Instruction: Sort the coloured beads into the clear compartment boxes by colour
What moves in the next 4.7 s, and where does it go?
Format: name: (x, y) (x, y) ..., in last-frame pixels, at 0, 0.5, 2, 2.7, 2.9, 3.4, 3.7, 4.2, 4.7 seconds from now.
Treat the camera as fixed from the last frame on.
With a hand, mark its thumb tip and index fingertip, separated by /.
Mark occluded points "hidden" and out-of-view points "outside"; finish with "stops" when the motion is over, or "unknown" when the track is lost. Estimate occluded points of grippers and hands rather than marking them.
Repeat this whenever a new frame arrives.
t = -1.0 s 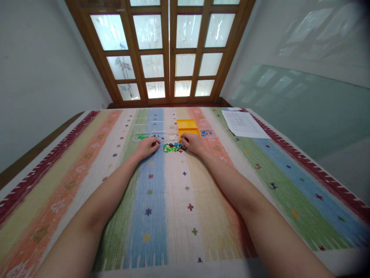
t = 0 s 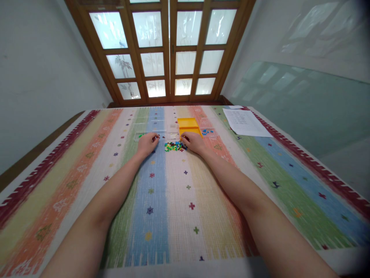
right hand: (182, 139)/(181, 139) (171, 146)/(169, 146) (179, 137)/(173, 133) (188, 130)/(185, 129) (181, 137)/(178, 138) (175, 147)/(175, 147) (175, 147)/(173, 147) (173, 147)/(172, 148) (177, 140)/(176, 140)

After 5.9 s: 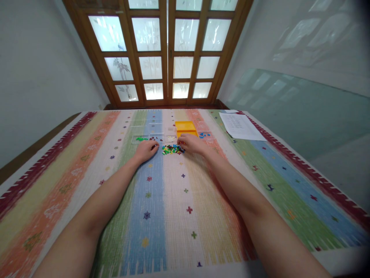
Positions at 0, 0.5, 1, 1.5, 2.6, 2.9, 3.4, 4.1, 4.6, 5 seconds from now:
green bead: hidden hidden hidden hidden hidden (156, 138) (140, 136) hidden hidden hidden
left hand: (158, 146)/(159, 148) (158, 147)/(159, 149) (159, 148)/(160, 149) (165, 153)/(167, 151) (163, 150)/(164, 150) (154, 142)/(157, 141) (137, 137)/(140, 137) (162, 151)/(164, 152) stops
right hand: (181, 145)/(178, 146) (177, 151)/(175, 152) (176, 152)/(175, 152) (175, 149)/(175, 149) (178, 139)/(175, 135) (178, 140)/(175, 136) (178, 140)/(176, 138) (179, 140)/(175, 139) stops

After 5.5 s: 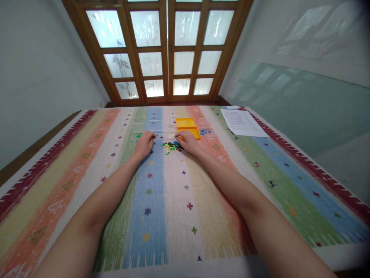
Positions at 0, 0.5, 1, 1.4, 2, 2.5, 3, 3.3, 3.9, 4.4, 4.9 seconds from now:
pile of mixed coloured beads: (172, 146) (172, 146) (165, 147) stops
right hand: (178, 138)/(175, 138) (171, 144)/(168, 145) (166, 152)/(163, 151) (165, 153)/(161, 152) (168, 147)/(163, 144) (174, 139)/(170, 135) (168, 149)/(165, 149) (168, 148)/(166, 148) (170, 145)/(168, 145) (177, 137)/(174, 136) (175, 139)/(172, 135)

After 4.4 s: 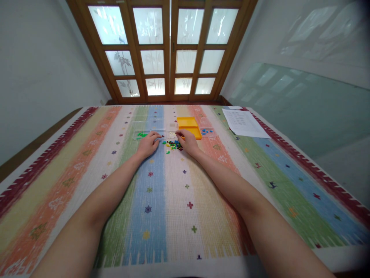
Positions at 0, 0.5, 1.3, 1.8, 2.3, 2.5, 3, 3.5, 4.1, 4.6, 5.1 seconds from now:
right hand: (178, 136)/(175, 135) (177, 138)/(173, 134) (172, 140)/(170, 139) (176, 136)/(174, 129) (170, 144)/(167, 143) (170, 144)/(166, 143) (167, 147)/(166, 147) (167, 148)/(165, 148) (167, 149)/(164, 148) (170, 143)/(166, 141) (175, 138)/(172, 131)

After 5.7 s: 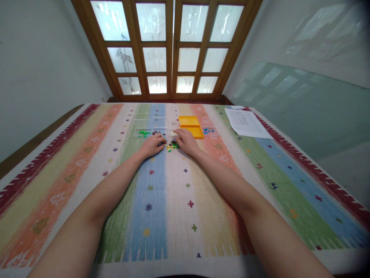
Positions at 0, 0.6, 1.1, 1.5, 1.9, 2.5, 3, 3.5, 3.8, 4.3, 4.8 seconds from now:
right hand: (176, 138)/(172, 132) (171, 141)/(168, 142) (171, 142)/(170, 143) (173, 139)/(174, 141) (180, 132)/(179, 134) (180, 132)/(179, 133) (176, 136)/(175, 137) (173, 138)/(173, 139) (170, 142)/(169, 140) (169, 141)/(171, 143) (178, 134)/(178, 135)

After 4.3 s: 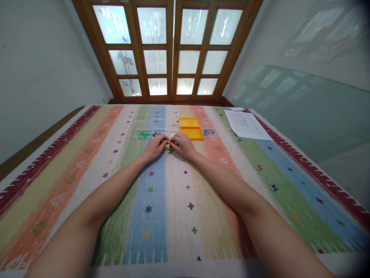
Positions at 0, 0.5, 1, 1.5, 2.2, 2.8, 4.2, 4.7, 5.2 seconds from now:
right hand: (169, 143)/(171, 144) (178, 136)/(178, 137) (175, 133)/(175, 135) (168, 145)/(169, 146) (166, 145)/(168, 145) (168, 143)/(167, 143) (173, 144)/(171, 144) (170, 148)/(170, 148) (172, 142)/(171, 142)

